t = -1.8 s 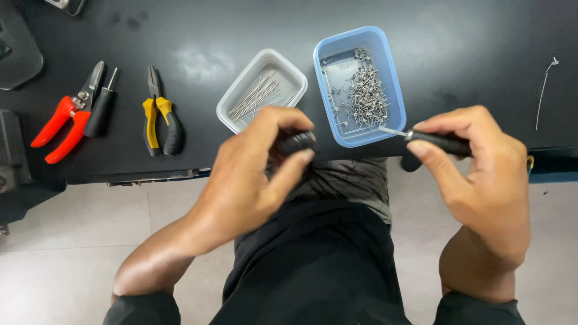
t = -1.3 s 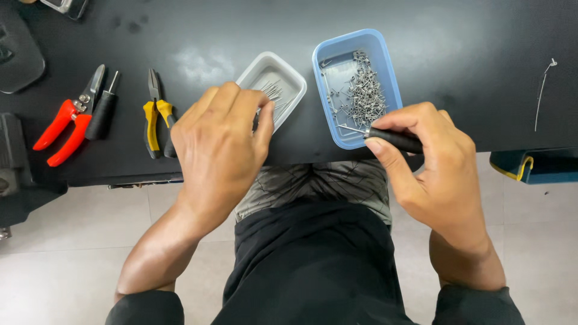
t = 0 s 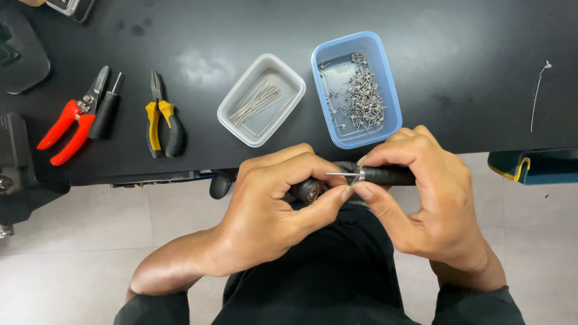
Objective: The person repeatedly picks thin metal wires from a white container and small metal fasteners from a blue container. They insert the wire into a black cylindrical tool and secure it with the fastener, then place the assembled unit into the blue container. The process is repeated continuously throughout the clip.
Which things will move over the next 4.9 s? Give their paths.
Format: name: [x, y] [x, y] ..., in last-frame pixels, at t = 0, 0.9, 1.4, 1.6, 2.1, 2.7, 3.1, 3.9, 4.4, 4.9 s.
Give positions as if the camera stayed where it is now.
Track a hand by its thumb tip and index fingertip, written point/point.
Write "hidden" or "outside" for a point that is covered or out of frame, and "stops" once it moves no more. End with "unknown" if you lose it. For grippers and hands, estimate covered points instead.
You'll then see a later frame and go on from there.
black-handled winding tool with metal pin: [389, 176] [415, 186] [411, 192] [409, 195] [408, 202] [399, 205] [417, 200] [424, 143] [393, 141] [374, 154]
black cylindrical sleeve tool: [305, 190] [360, 181] [364, 195] [366, 201] [373, 205] [354, 200] [350, 199] hidden hidden [282, 165]
thin metal wire: [354, 181] [388, 156] [366, 167] [379, 226] [377, 221] [380, 206] [378, 199] hidden hidden hidden
left hand: [346, 188]/[340, 187] [356, 198]/[361, 173] [351, 194]/[324, 211] [352, 203]/[370, 186] [350, 203]/[371, 196] [362, 222]/[369, 176] [364, 212]/[379, 186] [266, 107]/[243, 108] [257, 104]/[241, 115] [330, 163]/[321, 165]
right hand: [359, 182]/[372, 165] [383, 185]/[403, 160] [395, 194]/[371, 193] [390, 205]/[362, 165] [396, 210]/[366, 177] [396, 207]/[374, 181] [390, 207]/[403, 185] [400, 141]/[408, 131] [370, 142]/[375, 130] [351, 162]/[363, 140]

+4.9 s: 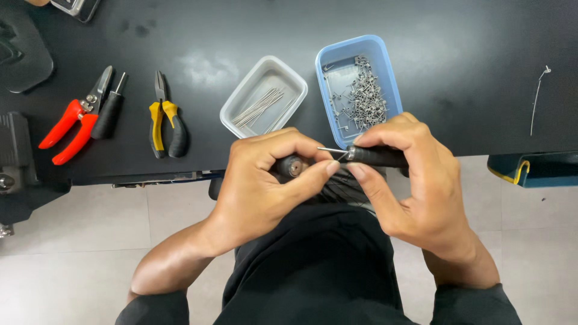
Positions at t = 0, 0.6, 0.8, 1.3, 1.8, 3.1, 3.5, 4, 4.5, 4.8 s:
black-handled winding tool with metal pin: [378, 156] [392, 177] [385, 180] [407, 185] [404, 196] [417, 200] [416, 204] [445, 139] [385, 143] [381, 166]
black cylindrical sleeve tool: [287, 166] [308, 191] [342, 178] [356, 184] [348, 196] [348, 197] [352, 205] [269, 119] [275, 151] [299, 172]
thin metal wire: [342, 157] [357, 181] [357, 173] [379, 183] [374, 166] [370, 186] [379, 207] hidden hidden hidden
thin metal wire: hidden hidden hidden hidden hidden hidden hidden hidden [324, 136] [343, 174]
left hand: [335, 165]/[326, 166] [351, 189]/[344, 188] [340, 194]/[363, 150] [357, 204]/[358, 171] [359, 212]/[348, 190] [363, 210]/[359, 201] [367, 220]/[377, 194] [280, 130]/[286, 100] [318, 143]/[312, 149] [342, 175]/[336, 177]
right hand: [356, 163]/[367, 142] [371, 184]/[373, 165] [351, 183]/[372, 166] [379, 194]/[377, 151] [379, 204]/[381, 182] [393, 205]/[366, 206] [394, 213]/[396, 188] [422, 135]/[432, 125] [366, 145]/[374, 126] [359, 175]/[368, 153]

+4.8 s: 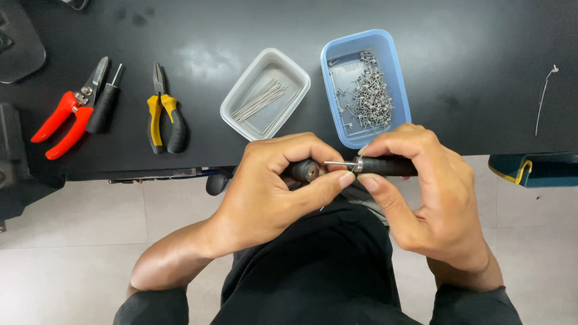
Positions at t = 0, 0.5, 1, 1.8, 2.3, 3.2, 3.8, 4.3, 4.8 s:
black-handled winding tool with metal pin: [387, 166] [396, 182] [411, 185] [410, 193] [416, 196] [413, 198] [421, 144] [389, 156] [403, 181]
black cylindrical sleeve tool: [303, 171] [345, 175] [358, 180] [361, 189] [357, 193] [350, 199] [320, 178] [299, 163] [316, 189]
thin metal wire: [349, 173] [360, 162] [376, 222] [374, 162] [383, 178] [376, 199] hidden hidden hidden
thin metal wire: hidden hidden hidden hidden hidden hidden hidden [353, 159] [366, 185]
left hand: [348, 175]/[341, 177] [361, 184]/[370, 138] [348, 187]/[372, 186] [357, 190]/[349, 193] [365, 206]/[361, 192] [358, 212]/[377, 190] [262, 99]/[249, 111] [345, 167]/[336, 169] [357, 193]/[352, 192]
right hand: [365, 174]/[374, 153] [360, 181]/[386, 167] [391, 195]/[361, 148] [388, 199]/[386, 178] [392, 204]/[395, 180] [392, 203]/[387, 182] [398, 141]/[403, 131] [364, 163]/[377, 140] [376, 186]/[385, 168]

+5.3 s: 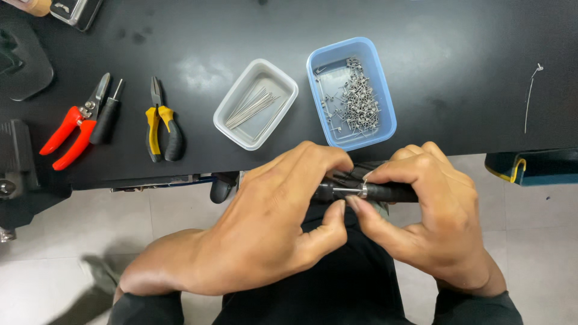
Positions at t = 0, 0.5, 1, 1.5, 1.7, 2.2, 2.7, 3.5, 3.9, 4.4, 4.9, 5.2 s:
black-handled winding tool with metal pin: [393, 192] [404, 193] [403, 196] [401, 200] [400, 202] [401, 209] [412, 207] [425, 145] [381, 144] [381, 176] [389, 189] [398, 194]
black cylindrical sleeve tool: [323, 192] [351, 191] [351, 197] [351, 203] [351, 206] [351, 211] [347, 206] [290, 170] [270, 157] [299, 185] [339, 185] [345, 195]
thin metal wire: [364, 180] [388, 153] [356, 172] [357, 173] [368, 223] [377, 211] [370, 217] hidden hidden hidden hidden hidden
thin metal wire: hidden hidden hidden hidden hidden hidden hidden hidden [318, 144] [348, 180] [353, 164] [359, 165]
left hand: [336, 206]/[344, 173] [355, 208]/[347, 188] [340, 196]/[335, 213] [344, 193]/[316, 213] [352, 213]/[363, 192] [353, 220]/[366, 197] [358, 224]/[371, 192] [260, 117]/[251, 105] [312, 152]/[307, 158] [342, 186]/[334, 185] [331, 162]/[335, 175] [348, 213]/[354, 181]
right hand: [351, 196]/[376, 176] [368, 185]/[388, 181] [380, 198]/[356, 193] [386, 203]/[361, 195] [386, 209]/[358, 172] [391, 214]/[364, 181] [385, 218]/[400, 192] [402, 144]/[409, 134] [359, 148]/[372, 127] [359, 184]/[362, 166] [362, 182]/[377, 172] [370, 207]/[363, 154]

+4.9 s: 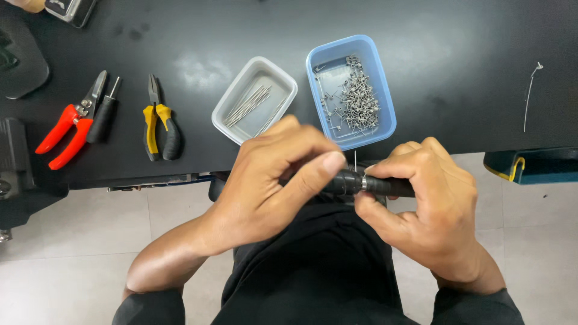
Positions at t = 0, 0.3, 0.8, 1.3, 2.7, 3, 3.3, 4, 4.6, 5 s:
black-handled winding tool with metal pin: [391, 187] [400, 192] [403, 198] [407, 200] [407, 207] [436, 144] [411, 149] [381, 174] [399, 190] [392, 194]
black cylindrical sleeve tool: [341, 182] [347, 193] [345, 196] [349, 199] [343, 205] [282, 137] [288, 149] [302, 180] [350, 185] [350, 188]
thin metal wire: [355, 162] [361, 163] [374, 166] [378, 208] [369, 207] hidden hidden hidden hidden hidden
thin metal wire: hidden hidden hidden hidden hidden hidden hidden [349, 177] [371, 157] [364, 229]
left hand: [334, 160]/[338, 173] [351, 211]/[356, 179] [350, 209]/[336, 198] [355, 224]/[351, 192] [352, 218]/[364, 195] [295, 148]/[295, 121] [255, 101]/[241, 111] [345, 183]/[338, 183] [340, 166]/[333, 206] [332, 193]/[368, 200]
right hand: [363, 181]/[379, 171] [371, 205]/[365, 152] [379, 205]/[386, 183] [386, 209]/[386, 184] [389, 215]/[384, 192] [414, 140]/[422, 128] [389, 147]/[395, 137] [362, 182]/[362, 163] [371, 180]/[388, 175] [378, 200]/[350, 170]

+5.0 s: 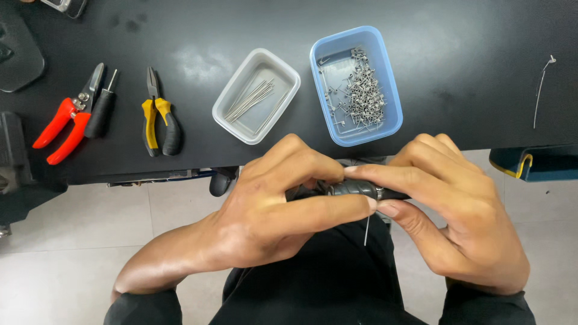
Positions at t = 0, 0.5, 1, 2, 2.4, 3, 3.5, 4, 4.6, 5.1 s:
black-handled winding tool with metal pin: [396, 194] [397, 199] [395, 203] [415, 208] [446, 143] [387, 142] [375, 133] [371, 141] [373, 177] [392, 182]
black cylindrical sleeve tool: [352, 189] [351, 200] [352, 202] [348, 208] [286, 143] [270, 143] [256, 143] [272, 157] [305, 177] [333, 182]
thin metal wire: [367, 230] [366, 223] [379, 207] [375, 210] hidden hidden hidden hidden hidden hidden
thin metal wire: hidden hidden hidden hidden hidden hidden [278, 100] [324, 148] [343, 169] [367, 154]
left hand: [333, 194]/[371, 201] [358, 215]/[368, 177] [359, 216]/[372, 179] [359, 226]/[372, 195] [301, 156]/[296, 129] [266, 109]/[238, 102] [274, 109]/[271, 120] [315, 158]/[304, 163] [309, 192]/[330, 131] [330, 194]/[336, 175]
right hand: [381, 201]/[351, 169] [389, 202]/[364, 174] [390, 206]/[369, 178] [392, 220]/[393, 192] [419, 139]/[429, 127] [363, 144]/[367, 134] [356, 135]/[364, 117] [348, 148]/[361, 125] [334, 179]/[359, 163] [364, 184]/[376, 167]

